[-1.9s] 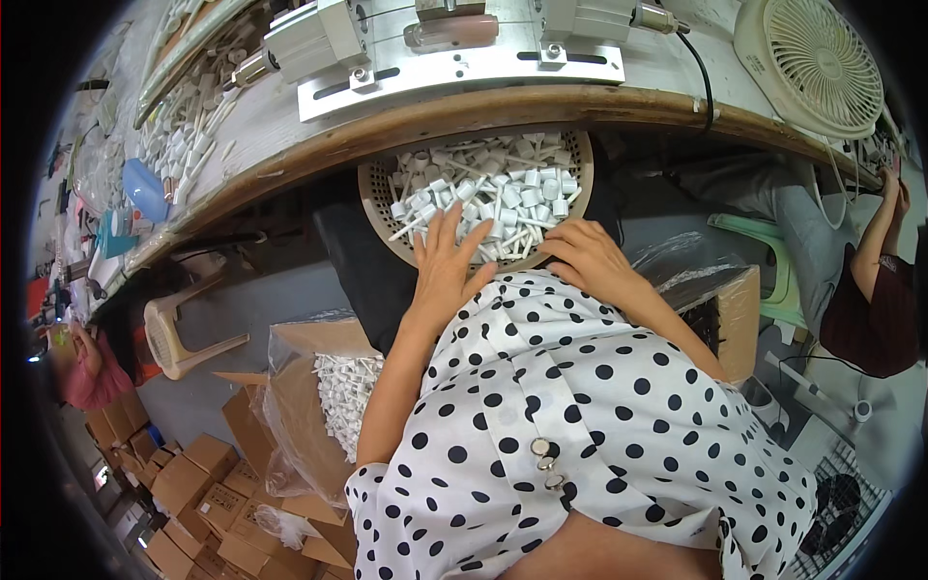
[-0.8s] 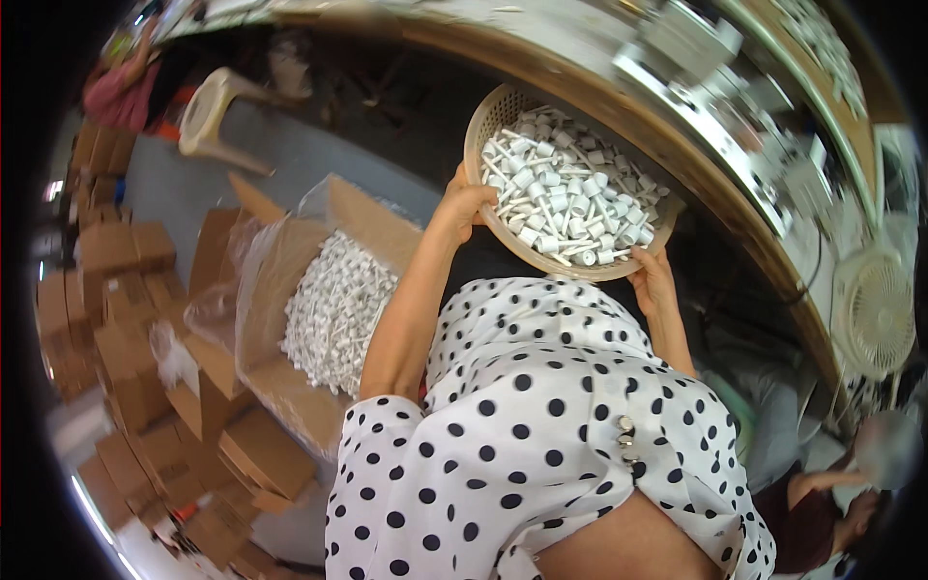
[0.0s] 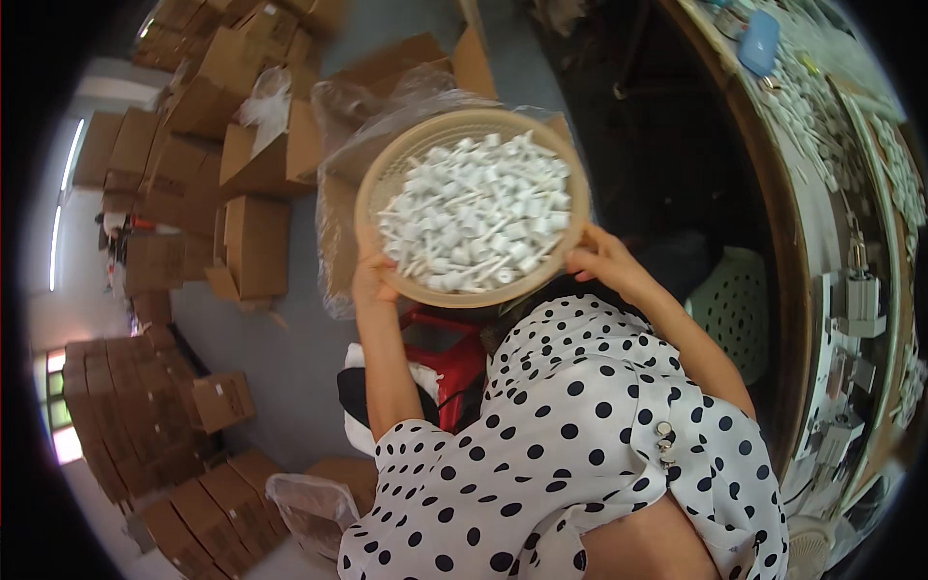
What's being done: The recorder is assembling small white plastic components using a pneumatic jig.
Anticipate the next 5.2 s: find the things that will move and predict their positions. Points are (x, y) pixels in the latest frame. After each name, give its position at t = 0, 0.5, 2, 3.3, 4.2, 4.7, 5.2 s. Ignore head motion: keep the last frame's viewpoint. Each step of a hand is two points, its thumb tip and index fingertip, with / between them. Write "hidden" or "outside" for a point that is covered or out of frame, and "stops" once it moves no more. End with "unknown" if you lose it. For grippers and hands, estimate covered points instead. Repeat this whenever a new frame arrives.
beige plastic basket: (473, 209) (342, 250) (356, 238) (371, 217) (376, 190) (344, 200) (342, 180)
left hand: (386, 260)/(384, 220) (350, 243)/(314, 231) (396, 255)/(385, 248) (411, 195)/(408, 192) (407, 144)/(402, 144) (363, 157)/(357, 153) (371, 152)/(366, 151)
right hand: (565, 256)/(562, 234) (634, 251)/(620, 243) (718, 215)/(715, 214) (733, 215)/(727, 211) (738, 228)/(733, 225) (733, 234)/(728, 231) (732, 242)/(727, 236)

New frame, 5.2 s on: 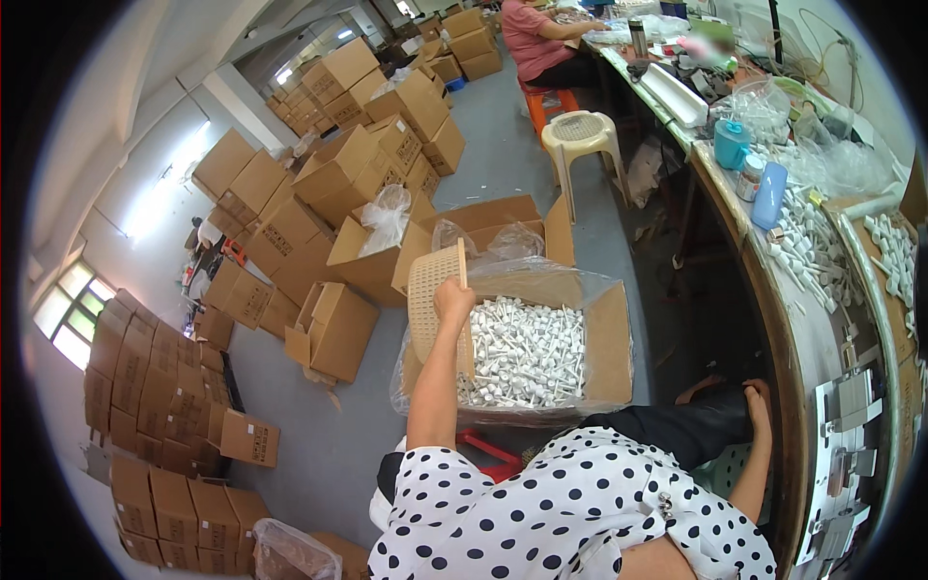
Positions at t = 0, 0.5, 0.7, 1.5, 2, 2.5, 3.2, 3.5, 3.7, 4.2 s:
beige plastic basket: (436, 304) (443, 299) (444, 310) (459, 317) (431, 335) (466, 304) (478, 285) (537, 263) (571, 293) (625, 312)
left hand: (463, 290)/(460, 288) (443, 288)/(440, 291) (433, 290)/(430, 293) (385, 294)/(389, 298) (400, 290)/(400, 298) (393, 287)/(399, 292) (412, 282)/(421, 283) (447, 269)/(458, 268) (484, 271)/(496, 271) (540, 290)/(551, 294)
right hand: (748, 391)/(746, 386) (743, 392)/(740, 388) (743, 389)/(739, 384) (741, 391)/(739, 386) (741, 391)/(739, 384) (741, 390)/(739, 384) (739, 382)/(738, 379) (726, 381)/(729, 370) (723, 403)/(723, 385) (864, 359)/(872, 342)

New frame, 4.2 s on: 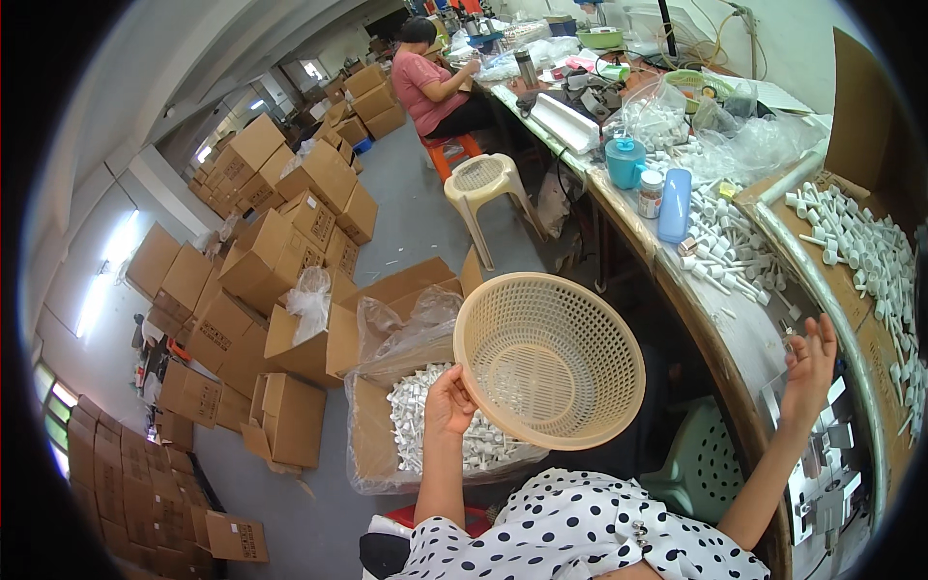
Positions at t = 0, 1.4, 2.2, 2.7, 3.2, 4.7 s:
beige plastic basket: (548, 360) (604, 391) (691, 449) (699, 488) (737, 502) (737, 502)
left hand: (452, 365)/(464, 367) (544, 389)/(575, 364) (634, 449)/(631, 439) (632, 461)/(635, 451) (712, 314)/(717, 299) (860, 261)/(851, 227)
right hand: (812, 340)/(818, 318) (696, 417)/(673, 408) (720, 514)/(722, 502) (710, 546)/(710, 546) (710, 578)/(731, 557) (884, 367)/(893, 368)

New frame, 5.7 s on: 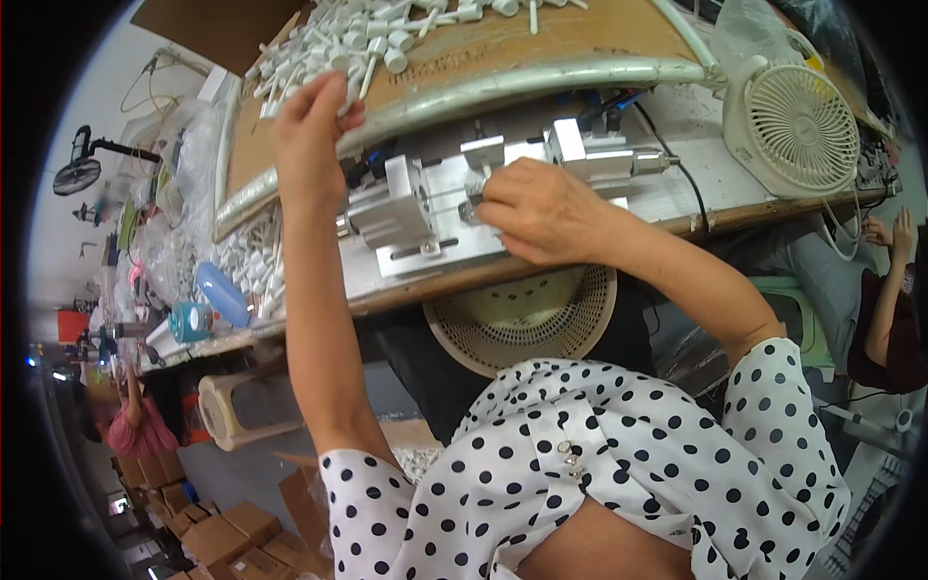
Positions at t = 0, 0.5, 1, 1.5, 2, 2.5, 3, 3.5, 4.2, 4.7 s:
white plastic stemmed cap: (487, 174) (508, 244) hidden hidden hidden hidden hidden hidden hidden hidden
white plastic stemmed cap: (349, 93) (469, 244) (491, 174) (482, 179) (483, 293) hidden hidden hidden hidden hidden
white plastic stemmed cap: hidden hidden (504, 26) (531, 174) (489, 171) hidden hidden hidden hidden hidden
white plastic stemmed cap: hidden (332, 121) (332, 121) (332, 121) (332, 121) (334, 117) (323, 156) (422, 240) (489, 172) (505, 286)
white plastic stemmed cap: hidden hidden hidden hidden hidden (521, 18) (490, 174) (486, 173) hidden hidden
left hand: (337, 81)/(337, 75) (487, 254)/(467, 226) (515, 230)/(511, 205) (510, 237)/(499, 211) (508, 334)/(495, 314) (357, 104)/(326, 110) (338, 154)/(324, 146) (444, 254)/(417, 225) (509, 237)/(506, 210) (522, 320)/(515, 296)
right hand: (504, 226)/(500, 218) (496, 24)/(487, 14) (503, 35)/(507, 24) (544, 192)/(527, 166) (510, 233)/(506, 218) (521, 23)/(529, 12) (502, 249)/(489, 235) (499, 225)/(479, 209) (516, 21)/(515, 4) (536, 11)/(524, 11)

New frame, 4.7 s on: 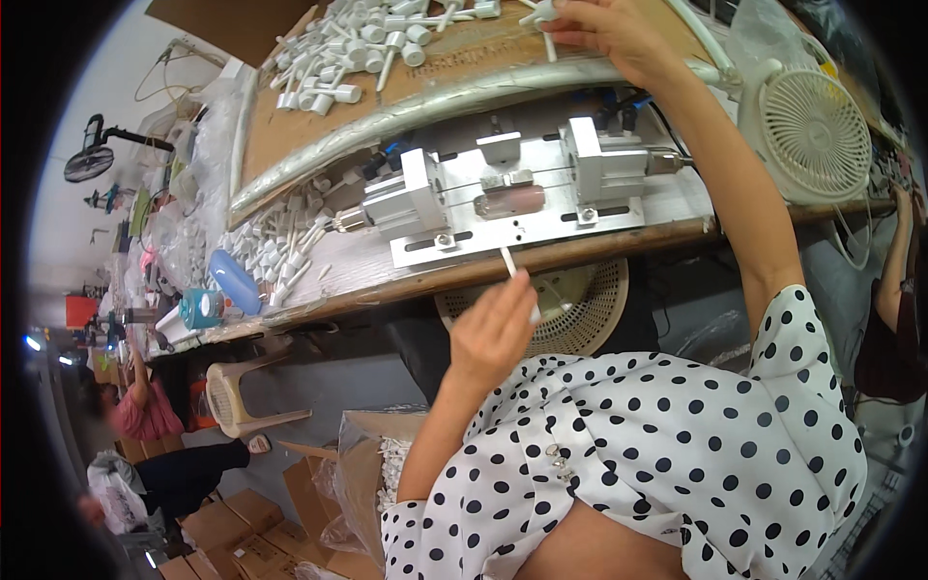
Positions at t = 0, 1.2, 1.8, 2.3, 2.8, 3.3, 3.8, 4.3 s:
white plastic stemmed cap: (545, 14) (551, 204) (548, 281) hidden hidden hidden hidden hidden
white plastic stemmed cap: hidden hidden hidden hidden hidden (560, 33) (532, 52) (547, 72)
white plastic stemmed cap: hidden hidden hidden hidden hidden hidden (338, 95) (505, 178)
left hand: (533, 316)/(527, 291) (471, 349)/(448, 329) (471, 343)/(449, 325) (470, 344)/(449, 326) (471, 343)/(449, 326) (377, 305)/(374, 296) (358, 90)/(337, 86) (514, 234)/(511, 200)
right hand: (553, 9)/(542, 8) (549, 205)/(528, 192) (565, 294)/(544, 277) (560, 280)/(541, 263) (560, 28)/(545, 22) (583, 31)/(541, 19) (534, 54)/(550, 43) (544, 77)/(524, 44)

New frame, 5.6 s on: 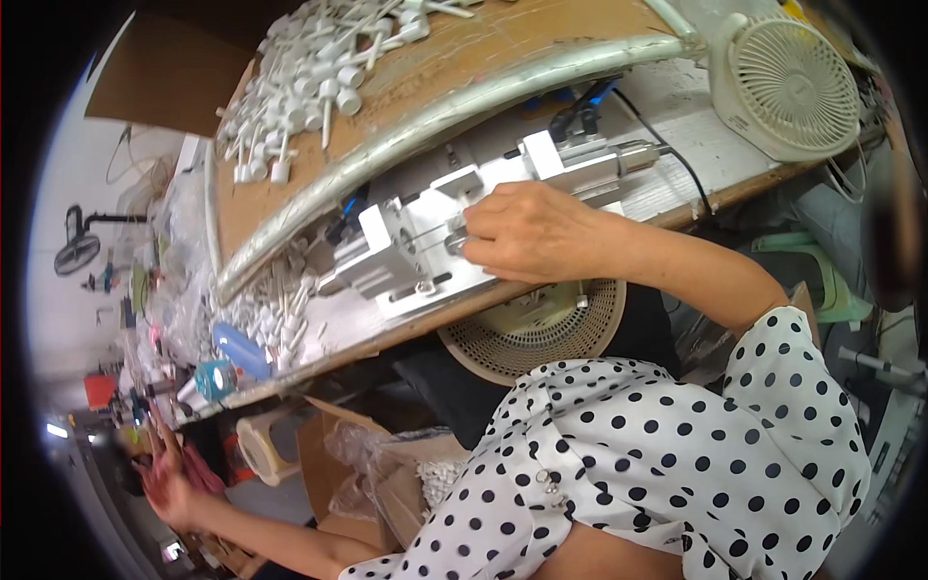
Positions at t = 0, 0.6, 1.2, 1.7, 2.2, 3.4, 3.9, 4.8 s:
white plastic stemmed cap: (280, 170) (279, 171) (476, 246) (481, 261) hidden hidden hidden hidden
white plastic stemmed cap: hidden hidden hidden (513, 213) (466, 202) hidden hidden hidden
left hand: (146, 420)/(142, 396) (292, 170)/(287, 155) (506, 270)/(491, 248) (400, 166)/(385, 158) (356, 98)/(346, 102) (496, 300)/(479, 297) (492, 299)/(476, 297) (502, 303)/(485, 288)
right hand: (490, 256)/(499, 251) (494, 259)/(494, 244) (436, 59)/(426, 40) (527, 246)/(510, 210) (493, 276)/(490, 245) unknown

